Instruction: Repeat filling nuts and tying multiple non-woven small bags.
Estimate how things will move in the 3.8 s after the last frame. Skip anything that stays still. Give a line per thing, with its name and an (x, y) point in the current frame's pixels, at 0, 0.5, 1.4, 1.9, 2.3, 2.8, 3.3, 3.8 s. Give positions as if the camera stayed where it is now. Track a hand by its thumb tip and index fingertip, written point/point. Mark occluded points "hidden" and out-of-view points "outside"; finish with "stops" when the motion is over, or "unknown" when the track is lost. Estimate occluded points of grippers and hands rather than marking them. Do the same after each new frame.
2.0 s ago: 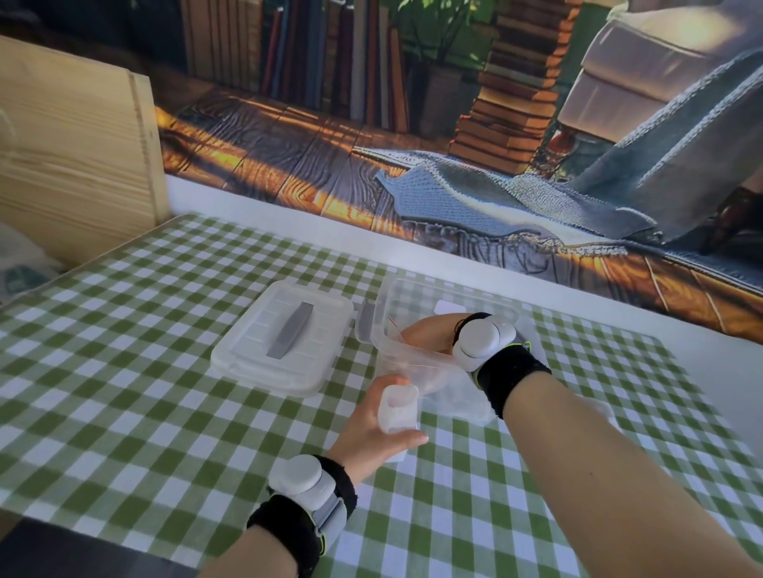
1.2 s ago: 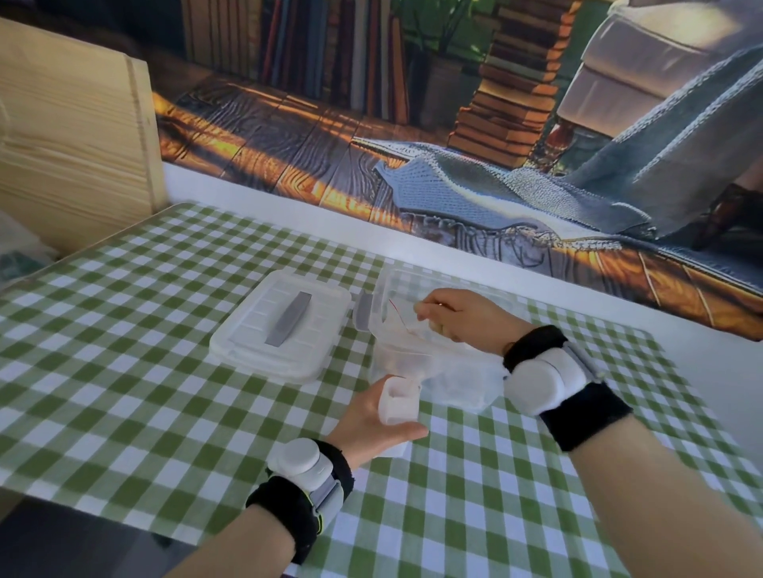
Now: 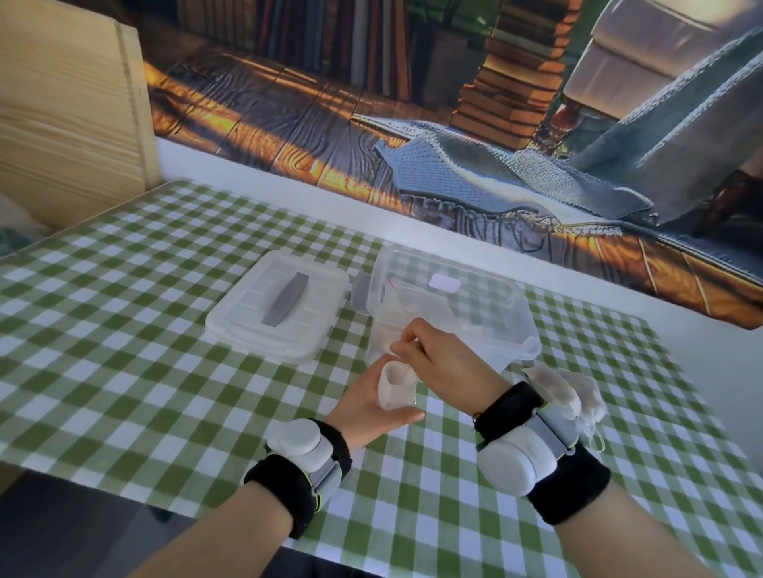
right hand: (392, 339)/(402, 350) (394, 356)/(391, 367) (437, 390)/(436, 384) (433, 367)/(437, 385) (396, 365)/(394, 361) (432, 352)/(416, 346) (392, 377)/(393, 357) (408, 364)/(394, 350)

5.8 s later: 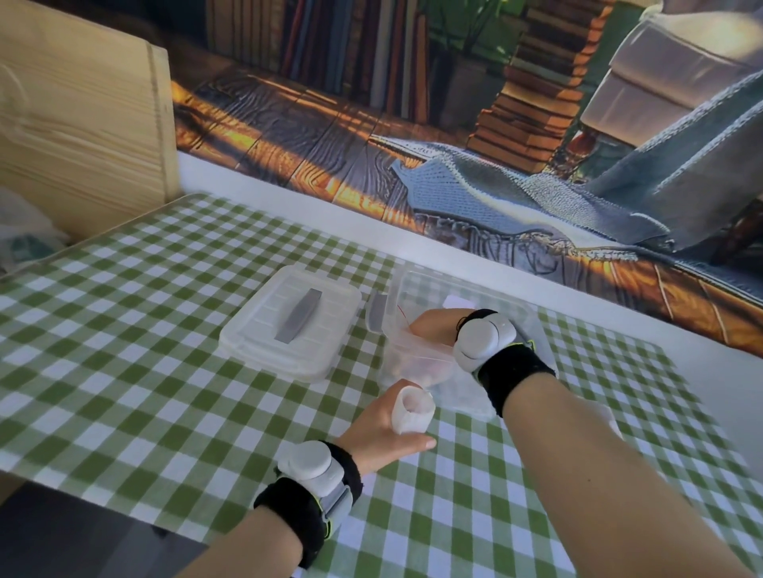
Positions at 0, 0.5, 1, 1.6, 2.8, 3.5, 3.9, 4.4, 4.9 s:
handful of beige nuts: hidden hidden hidden hidden (441, 399) (454, 414) (461, 424) (465, 421) (469, 418)

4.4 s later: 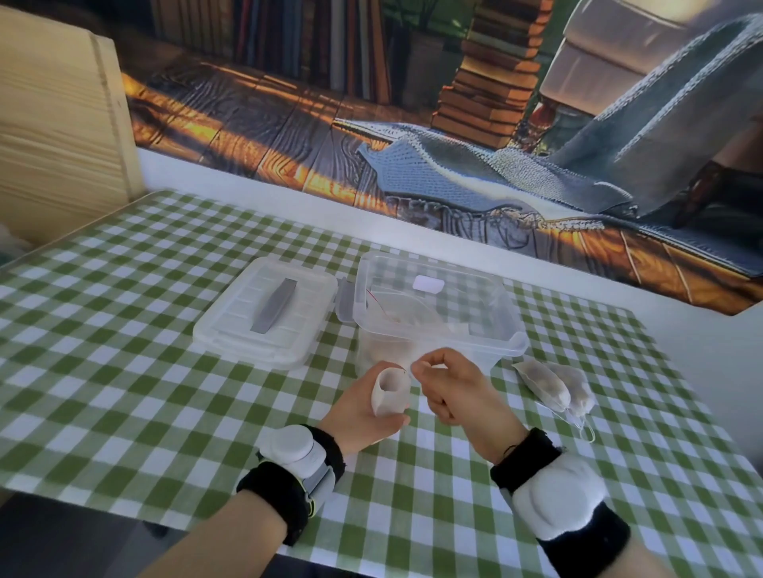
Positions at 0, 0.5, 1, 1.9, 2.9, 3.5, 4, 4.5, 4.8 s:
left hand: (406, 411)/(407, 378) (405, 413)/(407, 379) (408, 415)/(411, 373) (408, 416)/(410, 377) (406, 418)/(409, 389) (412, 423)/(409, 390) (408, 414)/(407, 358) stops
right hand: (412, 364)/(416, 374) (419, 376)/(410, 371) (396, 355)/(399, 367) (389, 380)/(386, 367) (394, 376)/(400, 375) (401, 311)/(393, 326) unknown

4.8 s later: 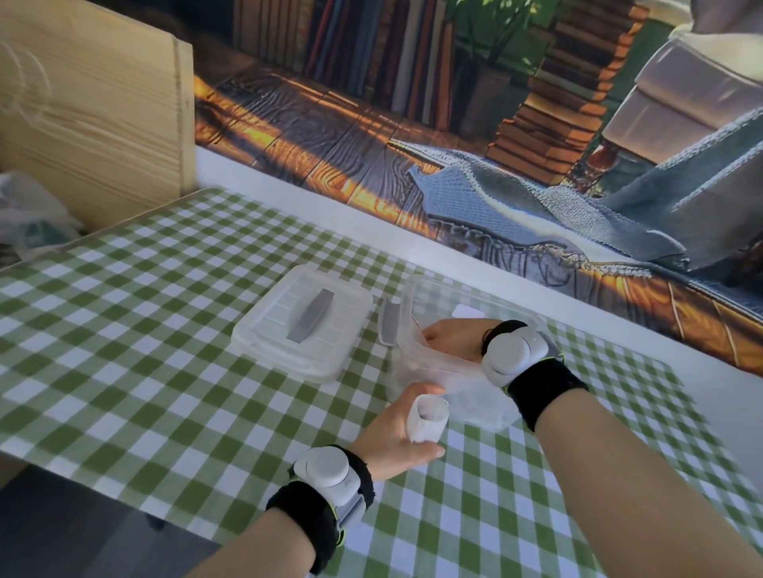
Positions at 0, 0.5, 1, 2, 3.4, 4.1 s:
handful of beige nuts: hidden (465, 339) (482, 429) (446, 392) hidden hidden
left hand: (441, 445)/(443, 392) (440, 446)/(443, 404) (440, 444)/(441, 403) (441, 450)/(444, 404) (449, 460)/(449, 410) (450, 463)/(445, 408)
right hand: (417, 351)/(419, 362) (447, 307)/(453, 326) (465, 404)/(459, 409) (431, 392)/(427, 384) (454, 389)/(431, 383) (436, 407)/(437, 414)

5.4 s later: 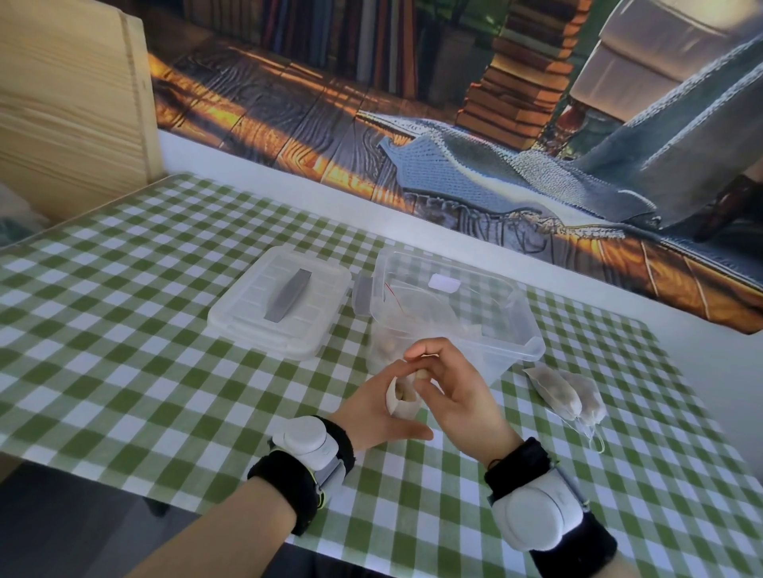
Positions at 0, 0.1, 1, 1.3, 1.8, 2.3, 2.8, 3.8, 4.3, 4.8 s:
left hand: (436, 429)/(428, 365) (436, 430)/(430, 369) (429, 425)/(417, 393) (432, 423)/(419, 388) (430, 419)/(417, 386) (430, 421)/(417, 387) (437, 421)/(422, 378) (432, 421)/(423, 384) (434, 420)/(423, 387) (430, 394)/(423, 390)
right hand: (418, 379)/(406, 357) (408, 383)/(397, 358) (426, 299)/(409, 304) (380, 293)/(390, 320) unknown

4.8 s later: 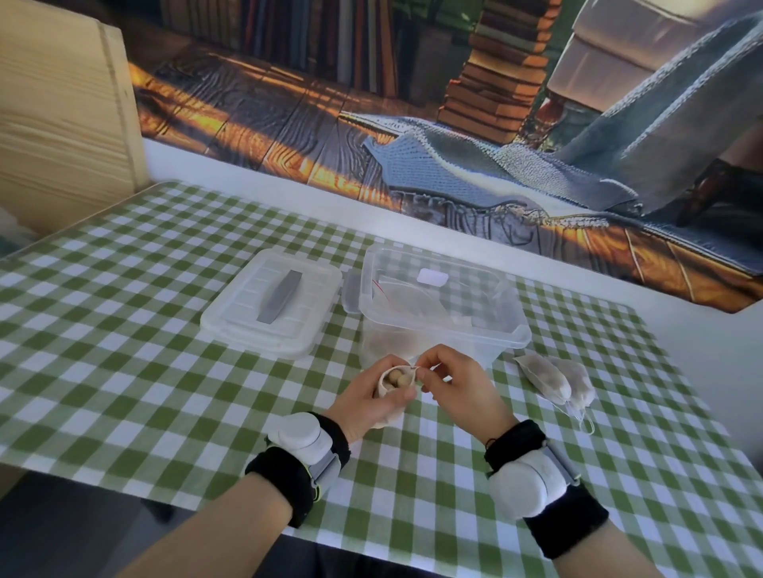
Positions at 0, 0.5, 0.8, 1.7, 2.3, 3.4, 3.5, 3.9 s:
small white non-woven drawstring bag: (396, 391) (392, 402) (399, 401) (426, 416) (441, 419) (436, 441) (448, 450) (442, 420)
left hand: (420, 385)/(415, 382) (407, 383)/(413, 386) (414, 385)/(421, 384) (442, 360)/(451, 400) (450, 348)/(459, 399) (488, 415)/(469, 421) (494, 424)/(479, 430) (470, 416)/(473, 400)
right hand: (415, 368)/(416, 372) (418, 369)/(416, 373) (423, 367)/(422, 371) (460, 366)/(462, 368) (470, 360)/(469, 364) (465, 360)/(468, 364) (453, 365)/(455, 369) (514, 378)/(516, 384)

